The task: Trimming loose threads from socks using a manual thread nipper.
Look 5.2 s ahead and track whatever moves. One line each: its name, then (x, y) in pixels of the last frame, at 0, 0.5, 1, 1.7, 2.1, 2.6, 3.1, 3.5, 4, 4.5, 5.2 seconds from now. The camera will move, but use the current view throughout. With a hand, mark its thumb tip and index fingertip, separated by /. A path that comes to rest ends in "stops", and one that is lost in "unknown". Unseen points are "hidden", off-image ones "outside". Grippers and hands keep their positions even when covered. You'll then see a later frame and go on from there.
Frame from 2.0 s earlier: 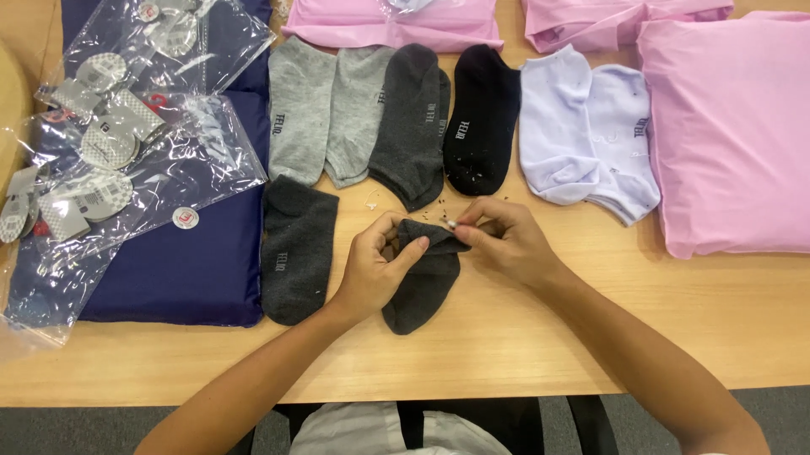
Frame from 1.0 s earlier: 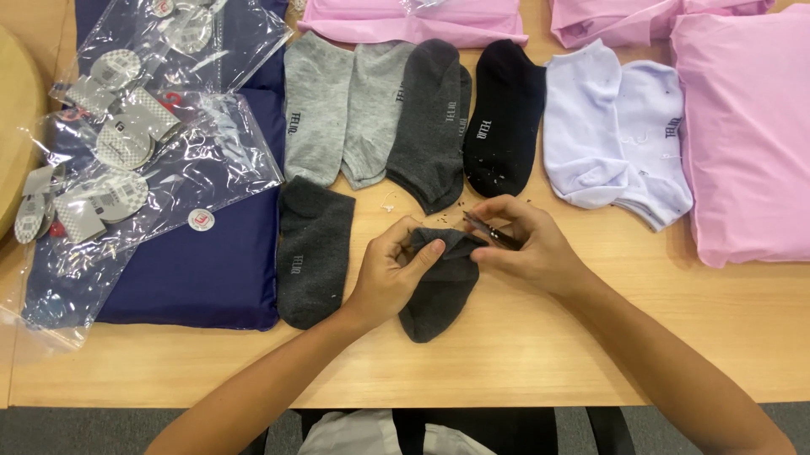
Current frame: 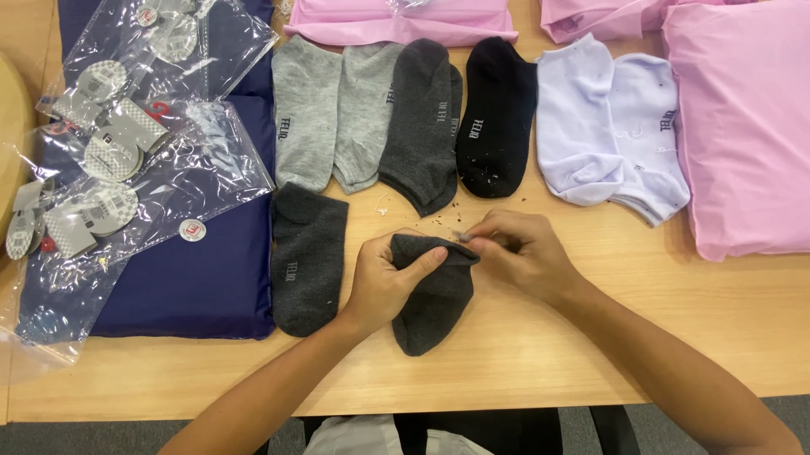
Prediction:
left hand: (448, 243)/(446, 251) (436, 255)/(427, 241) (447, 248)/(448, 231) (435, 240)/(434, 228) (440, 241)/(438, 229) (442, 248)/(423, 230) (437, 247)/(417, 231) (442, 246)/(438, 240) (443, 246)/(438, 247) (441, 255)/(439, 233) (442, 249)/(441, 256)
right hand: (470, 240)/(462, 238) (472, 250)/(473, 208) (476, 229)/(470, 215) (474, 232)/(467, 239) (478, 229)/(472, 225) (478, 223)/(472, 228) (485, 218)/(476, 227) (468, 251)/(466, 248) (463, 255)/(463, 252) (467, 249)/(468, 234) (464, 251)/(463, 250)

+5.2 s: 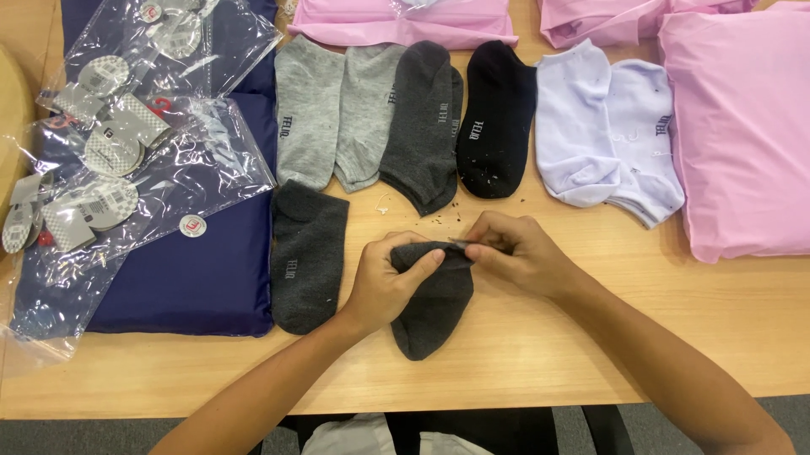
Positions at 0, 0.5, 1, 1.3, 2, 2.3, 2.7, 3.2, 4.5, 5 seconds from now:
left hand: (442, 248)/(441, 255) (444, 251)/(442, 260) (444, 250)/(441, 262) (447, 248)/(443, 264) (447, 244)/(440, 272) (442, 244)/(444, 262) (441, 249)/(448, 248) (441, 242)/(445, 258) (437, 242)/(428, 277) (439, 258)/(443, 221)

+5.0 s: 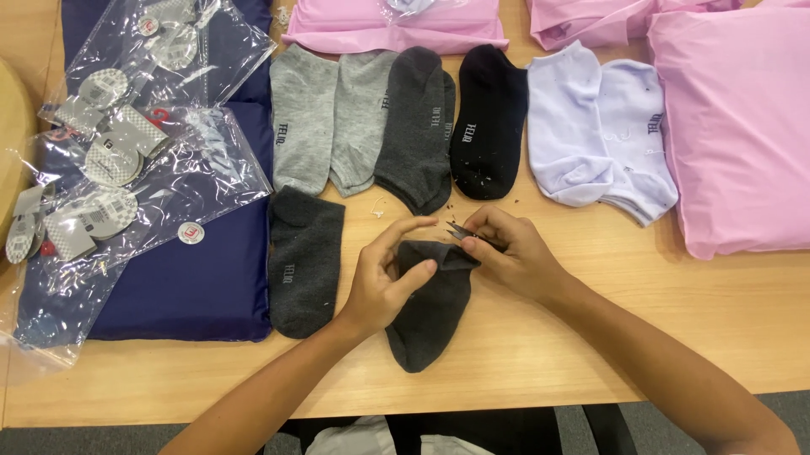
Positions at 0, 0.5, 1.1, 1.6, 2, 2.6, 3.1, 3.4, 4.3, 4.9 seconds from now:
dark gray ankle sock: (429, 303) (428, 307) (428, 309) (428, 310) (427, 308) (424, 321) (425, 310) (409, 314) (418, 307) (422, 314)
black thread nipper: (477, 238) (476, 250) (479, 245) (482, 242) (478, 251) (473, 258) (454, 235) (435, 244) (460, 231) (460, 231)
left hand: (432, 259)/(437, 223) (435, 250)/(440, 252) (436, 250)/(438, 260) (431, 248)/(434, 266) (449, 257)/(445, 235) (430, 243)/(434, 254) (420, 237)/(425, 234) (416, 238)/(419, 233) unknown
right hand: (466, 241)/(464, 238) (458, 259)/(462, 255) (467, 245)/(465, 250) (470, 240)/(467, 244) (458, 264)/(461, 248) (458, 257)/(459, 259) (446, 240)/(452, 221) (448, 231)/(451, 221) (425, 274)/(426, 260) (436, 279)/(432, 267)

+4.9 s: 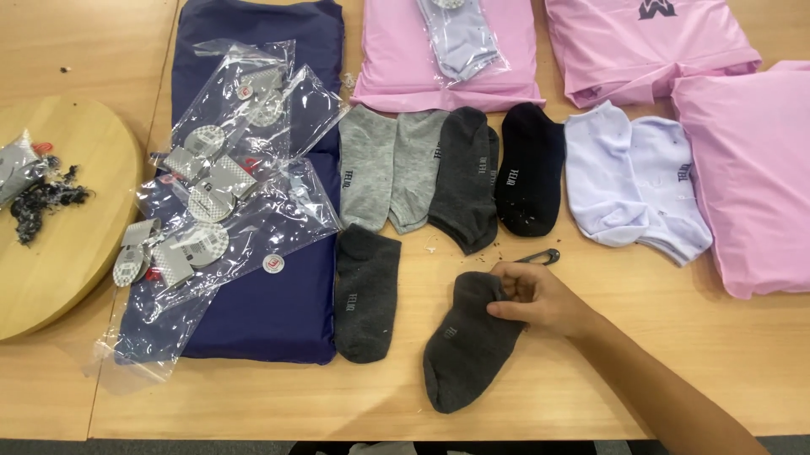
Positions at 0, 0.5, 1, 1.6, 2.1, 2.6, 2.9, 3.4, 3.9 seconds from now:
dark gray ankle sock: (471, 341) (479, 313) (464, 280) (480, 268) (493, 281) (495, 305) (479, 301) (495, 343) (498, 281)
right hand: (484, 308)/(480, 297) (511, 277)/(494, 268) (490, 291)/(488, 274) (492, 283)/(506, 262) (510, 285)/(495, 278) (504, 298)/(496, 292) (504, 304)/(471, 276) (524, 389)/(506, 387) (503, 286)/(489, 286)

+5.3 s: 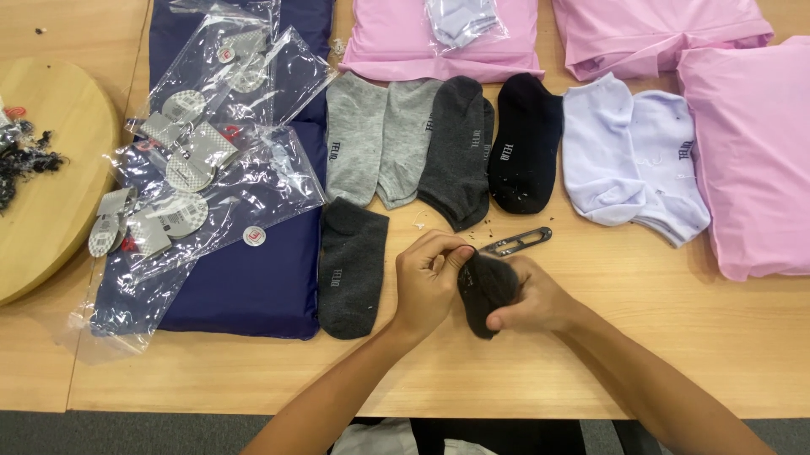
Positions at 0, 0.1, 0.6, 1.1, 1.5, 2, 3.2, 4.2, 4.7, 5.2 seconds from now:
dark gray ankle sock: (486, 291) (483, 292) (504, 254) (501, 253) (486, 262) (489, 252) (362, 228) (474, 293) (476, 288) (479, 281)
left hand: (472, 242)/(472, 250) (472, 243)/(472, 250) (502, 283)/(490, 256) (468, 250)/(482, 248) (456, 238)/(461, 234) (466, 257)/(459, 244) (352, 204)/(321, 212) (471, 267)/(467, 241) (467, 264)/(457, 237) (466, 255)/(455, 234)
right hand: (470, 323)/(488, 320) (466, 320)/(489, 325) (505, 247)/(501, 271) (494, 269)/(491, 274) (488, 284)/(477, 286) (492, 271)/(483, 259) (535, 273)/(526, 284) (482, 268)/(492, 246) (499, 251)/(493, 243) (495, 247)/(494, 241)

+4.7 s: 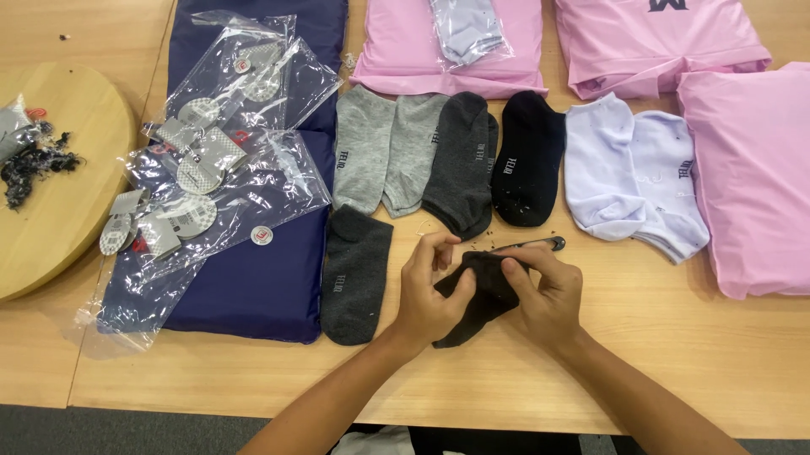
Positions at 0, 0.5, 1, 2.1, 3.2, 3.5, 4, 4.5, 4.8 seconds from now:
dark gray ankle sock: (478, 296) (481, 289) (479, 296) (468, 283) (459, 288) (461, 290) stops
black thread nipper: (534, 245) (534, 245) (534, 245) (517, 247) (502, 245) (508, 258) stops
left hand: (470, 272)/(460, 245) (469, 263)/(459, 242) (481, 260)/(482, 248) (456, 248)/(466, 241) (462, 242)/(452, 238) (463, 245)/(463, 241) (470, 252)/(471, 247) stops
right hand: (502, 260)/(496, 252) (498, 256)/(497, 250) (498, 251)/(497, 255) (532, 256)/(543, 232) (516, 253)/(497, 238) (494, 257)/(491, 260) (487, 260)/(491, 275) stops

